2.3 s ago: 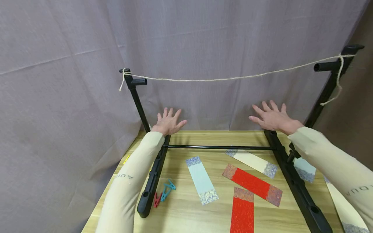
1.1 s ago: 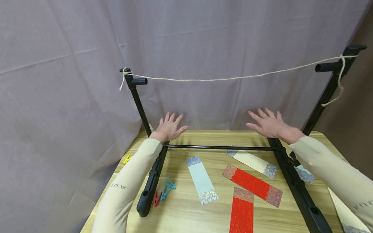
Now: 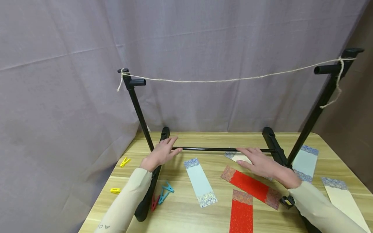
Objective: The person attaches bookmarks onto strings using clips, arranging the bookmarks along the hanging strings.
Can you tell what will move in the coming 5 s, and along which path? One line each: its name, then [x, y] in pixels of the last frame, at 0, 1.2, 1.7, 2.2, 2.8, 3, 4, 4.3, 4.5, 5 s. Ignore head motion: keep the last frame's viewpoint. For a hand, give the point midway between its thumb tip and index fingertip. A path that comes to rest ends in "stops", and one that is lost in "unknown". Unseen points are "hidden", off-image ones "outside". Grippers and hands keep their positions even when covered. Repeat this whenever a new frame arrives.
light blue bookmark: [200, 183] [200, 183] [199, 180] [200, 181] [203, 182] [206, 181] [228, 156] [236, 146] [241, 141] [263, 128]
blue clip: [169, 188] [169, 188] [170, 188] [171, 188] [177, 181] [179, 175] [200, 142] [206, 130] [213, 124] [236, 108]
left hand: [186, 142] [181, 180] [177, 187] [175, 188] [180, 181] [182, 175] [204, 142] [210, 130] [218, 125] [241, 110]
right hand: [243, 155] [216, 179] [209, 182] [212, 186] [217, 182] [219, 178] [244, 157] [253, 150] [258, 146] [278, 138]

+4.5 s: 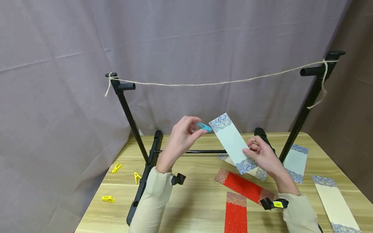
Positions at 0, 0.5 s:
light blue bookmark: [233, 143] [254, 129]
blue clip: [204, 127] [226, 111]
left hand: [210, 127] [232, 112]
right hand: [250, 147] [269, 138]

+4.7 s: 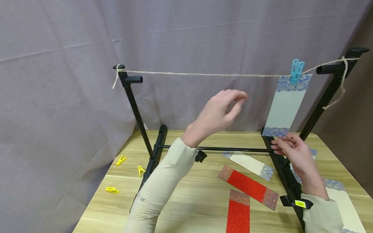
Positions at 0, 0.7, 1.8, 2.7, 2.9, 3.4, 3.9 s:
left hand: [251, 101] [215, 131] [193, 166] [184, 186] [183, 189] [181, 189] [187, 181]
right hand: [283, 139] [259, 160] [244, 215] [251, 214] [252, 213] [250, 212] [244, 208]

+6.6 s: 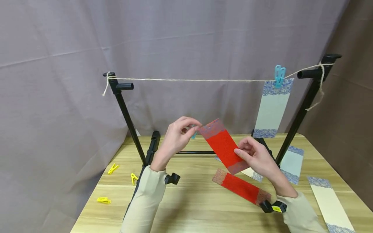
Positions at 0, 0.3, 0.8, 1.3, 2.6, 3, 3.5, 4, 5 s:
blue clip: [194, 133] [197, 120] [206, 102] [224, 78] [250, 75] [249, 76] [249, 84] stops
red bookmark: [224, 146] [227, 139] [234, 128] [239, 122] [243, 117] [244, 115] [245, 116] [244, 117] [242, 115]
left hand: [205, 127] [208, 115] [217, 97] [233, 71] [257, 65] [255, 68] [254, 77] [252, 78] [203, 98]
right hand: [242, 149] [245, 144] [251, 135] [254, 129] [256, 123] [257, 122] [258, 122] [258, 124] [253, 146]

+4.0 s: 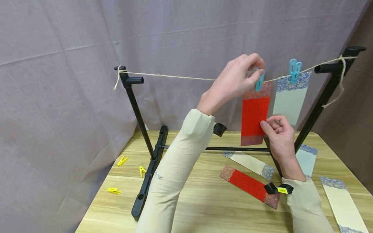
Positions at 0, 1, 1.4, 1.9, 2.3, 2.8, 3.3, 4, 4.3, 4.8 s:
red clip: [152, 202] [152, 202] [152, 202] [152, 202] [152, 202] [152, 202] [152, 202] [149, 206] [150, 205] [160, 192]
left hand: [266, 72] [214, 93] [204, 112] [193, 134] [186, 153] [177, 179] [172, 192] [162, 193] [163, 194] [168, 188]
right hand: [270, 122] [264, 144] [260, 151] [257, 172] [262, 183] [261, 186] [264, 192] [266, 194] [268, 191] [270, 182]

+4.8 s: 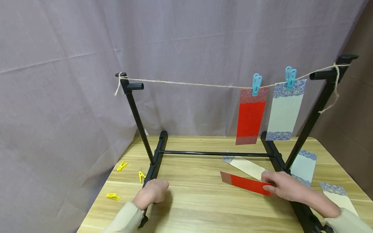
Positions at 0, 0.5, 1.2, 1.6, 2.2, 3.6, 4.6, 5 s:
red bookmark: [249, 184] [252, 180] [249, 169] [244, 169] [244, 157] [231, 138] [224, 123] [225, 121]
red clip: [158, 198] [169, 184] [176, 168] [181, 156] [187, 140] [207, 89] [231, 76] [228, 79]
left hand: [167, 194] [174, 183] [186, 165] [191, 153] [198, 137] [225, 91] [240, 69] [234, 74]
right hand: [269, 187] [270, 182] [275, 175] [272, 171] [265, 149] [243, 114] [239, 98] [238, 97]

